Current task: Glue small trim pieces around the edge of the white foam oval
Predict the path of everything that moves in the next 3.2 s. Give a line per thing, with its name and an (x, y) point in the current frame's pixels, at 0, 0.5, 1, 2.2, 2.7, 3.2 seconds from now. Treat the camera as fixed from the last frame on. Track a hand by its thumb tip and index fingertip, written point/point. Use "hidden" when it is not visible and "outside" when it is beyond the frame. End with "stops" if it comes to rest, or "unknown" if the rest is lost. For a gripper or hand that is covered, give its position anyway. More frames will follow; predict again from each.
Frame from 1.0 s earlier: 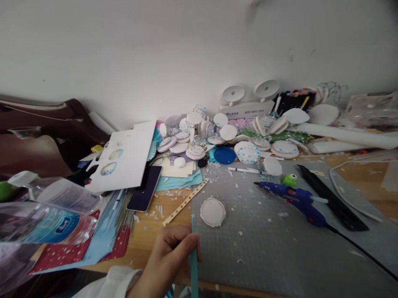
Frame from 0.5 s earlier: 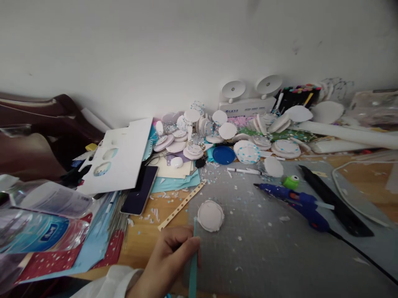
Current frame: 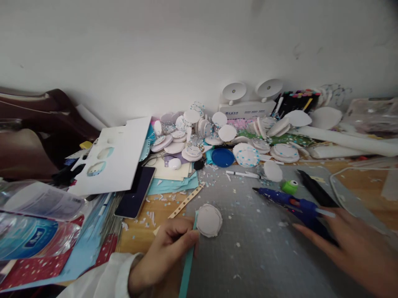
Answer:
teal tweezers: (189, 257) (190, 240) (203, 228) (205, 231) (197, 247) (237, 262)
blue hot glue gun: (298, 207) (282, 180) (256, 205) (276, 194) (287, 204) (287, 204)
left hand: (201, 231)/(193, 263) (202, 213)/(194, 240) (211, 228)/(184, 240) (210, 238)/(185, 241) (208, 224)/(200, 253) (234, 241)/(219, 265)
right hand: (297, 224)/(307, 221) (268, 194)/(280, 201) (252, 216)/(257, 227) (265, 203)/(273, 205) unknown

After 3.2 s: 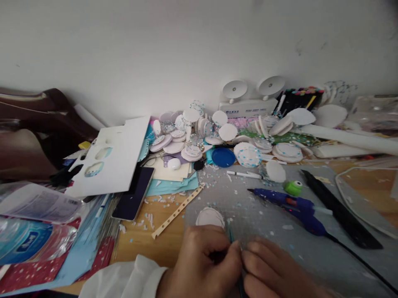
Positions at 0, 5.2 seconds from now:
left hand: (236, 246)/(220, 271) (208, 240)/(202, 192)
right hand: (253, 269)/(233, 283) (259, 219)/(271, 223)

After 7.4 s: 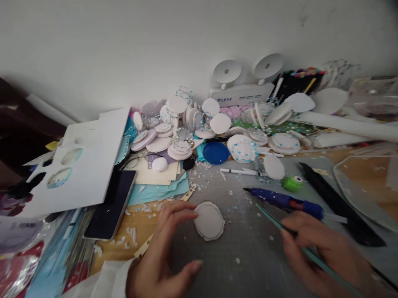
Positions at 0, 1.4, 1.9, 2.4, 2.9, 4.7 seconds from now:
teal tweezers: (320, 251) hidden hidden hidden outside (251, 277)
white foam oval: (209, 221) (204, 230) (200, 222) (200, 220) (199, 222) (204, 221)
left hand: (199, 259)/(198, 218) (201, 252)/(204, 230) (205, 246)/(210, 246) (204, 248)/(210, 244) (197, 241)/(205, 240) (197, 233)/(204, 231)
right hand: (280, 228)/(301, 258) (247, 262)/(240, 287) unknown

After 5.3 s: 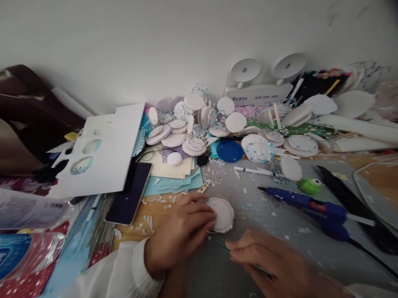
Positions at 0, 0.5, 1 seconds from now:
teal tweezers: (255, 266) (278, 274) (267, 270)
right hand: (245, 255)/(234, 263) (265, 263)/(259, 269) (250, 260)/(244, 267)

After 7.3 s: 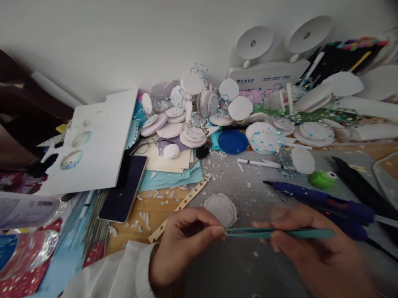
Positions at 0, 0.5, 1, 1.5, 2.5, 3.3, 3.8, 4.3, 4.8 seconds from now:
teal tweezers: (283, 233) (292, 235) (236, 272) outside (222, 287) (231, 268) (230, 268) (224, 294) outside
blue hot glue gun: (326, 204) (326, 204) (326, 204) (326, 204) (303, 212) (305, 231) (307, 230) (343, 214) (346, 212)
small white trim piece: (226, 232) (231, 231) (225, 233) (217, 235) (229, 237) (235, 250) (235, 250) (230, 245) (242, 246)
left hand: (224, 228)/(221, 234) (222, 227)/(220, 233) (234, 267)/outside (239, 270)/(222, 292) (244, 271)/(220, 297) (254, 293)/(204, 292) (252, 288)/(204, 289) (248, 280)/(201, 293) (265, 275)/outside
right hand: (266, 231)/(275, 232) (273, 229)/(285, 232) outside (363, 256)/(381, 258) (292, 222)/(304, 233) (295, 232)/(302, 249) (292, 230)/(300, 236) (331, 219)/(337, 220) outside

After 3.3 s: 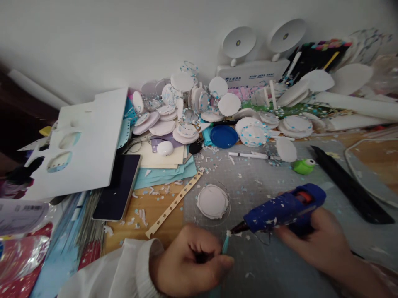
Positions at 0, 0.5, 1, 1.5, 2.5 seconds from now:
teal tweezers: (225, 250) (224, 250) (219, 272) (250, 293) (316, 229)
blue hot glue gun: (287, 209) (290, 209) (320, 193) stops
white foam oval: (213, 201) (213, 201) (213, 201) (213, 201) (214, 212)
small white trim piece: (228, 233) (228, 233) (223, 229) (233, 229) (247, 201)
left hand: (245, 267)/(201, 275) (243, 263)/(201, 272) (239, 255)/(198, 276) (254, 250)/(238, 296) (216, 230)/(219, 189)
right hand: (281, 214)/(287, 228) (279, 213)/(286, 218) (312, 200)/(317, 201) outside (284, 207)/(305, 222)

